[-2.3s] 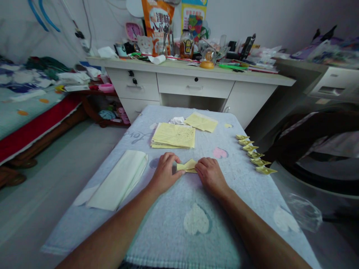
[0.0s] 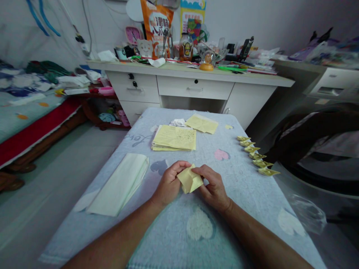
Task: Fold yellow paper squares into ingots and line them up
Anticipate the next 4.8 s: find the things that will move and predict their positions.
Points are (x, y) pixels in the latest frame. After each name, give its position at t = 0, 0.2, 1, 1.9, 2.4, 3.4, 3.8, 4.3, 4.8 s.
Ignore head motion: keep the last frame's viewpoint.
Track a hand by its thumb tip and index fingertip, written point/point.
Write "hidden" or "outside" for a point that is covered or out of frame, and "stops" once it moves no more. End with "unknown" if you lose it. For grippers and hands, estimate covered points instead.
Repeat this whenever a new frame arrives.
folded yellow paper: (190, 179) (192, 178) (194, 180) (195, 184) (192, 179) (193, 174) (194, 172) (196, 173) (197, 173)
left hand: (190, 175)/(191, 167) (191, 175)/(191, 166) (186, 179)/(196, 176) (196, 181)/(193, 180) (192, 173)/(190, 177) (188, 168)/(191, 166) (193, 177)/(190, 159) (191, 182)/(190, 180) (191, 182)/(191, 184)
right hand: (198, 181)/(191, 173) (200, 179)/(194, 171) (210, 167)/(200, 169) (198, 172)/(198, 175) (194, 177)/(197, 179) (195, 182)/(196, 178) (197, 177)/(200, 174) stops

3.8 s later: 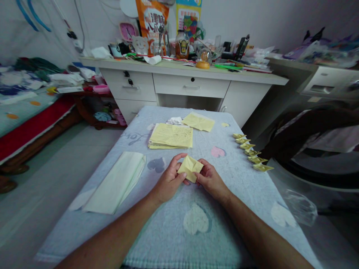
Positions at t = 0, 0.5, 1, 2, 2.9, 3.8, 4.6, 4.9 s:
folded yellow paper: (190, 169) (192, 170) (193, 169) (193, 168) (185, 167) (189, 167) (191, 175) (190, 176)
left hand: (189, 173)/(186, 156) (187, 179)/(187, 177) (187, 179)/(188, 180) (188, 178)/(189, 179) (188, 170)/(182, 155) (189, 170)/(192, 173) (190, 177)/(186, 168) (188, 178)/(187, 171)

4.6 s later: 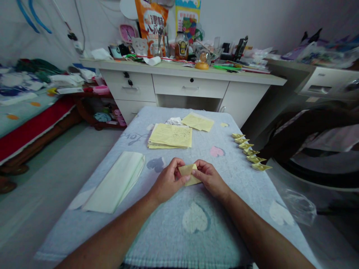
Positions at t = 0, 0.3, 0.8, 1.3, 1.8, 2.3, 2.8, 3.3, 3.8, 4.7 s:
left hand: (189, 177)/(185, 168) (188, 177)/(186, 171) (188, 172)/(186, 174) (190, 177)/(190, 179) (191, 178)/(190, 180) (189, 171)/(188, 169) (188, 171)/(186, 176) (187, 173)/(183, 176) (177, 169)/(184, 165) (182, 172)/(185, 168)

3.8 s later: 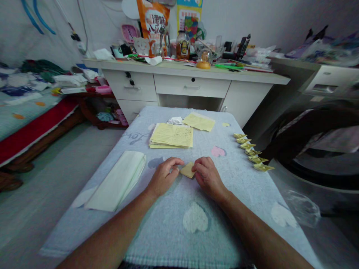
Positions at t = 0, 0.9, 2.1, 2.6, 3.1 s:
left hand: (178, 168)/(185, 165) (182, 172)/(186, 168) (185, 176)/(194, 170) (182, 177)/(191, 168) (178, 173)/(177, 171)
right hand: (198, 172)/(191, 172) (196, 173)/(197, 174) (196, 166)/(197, 167) (198, 169)/(198, 160) (189, 180)/(187, 175)

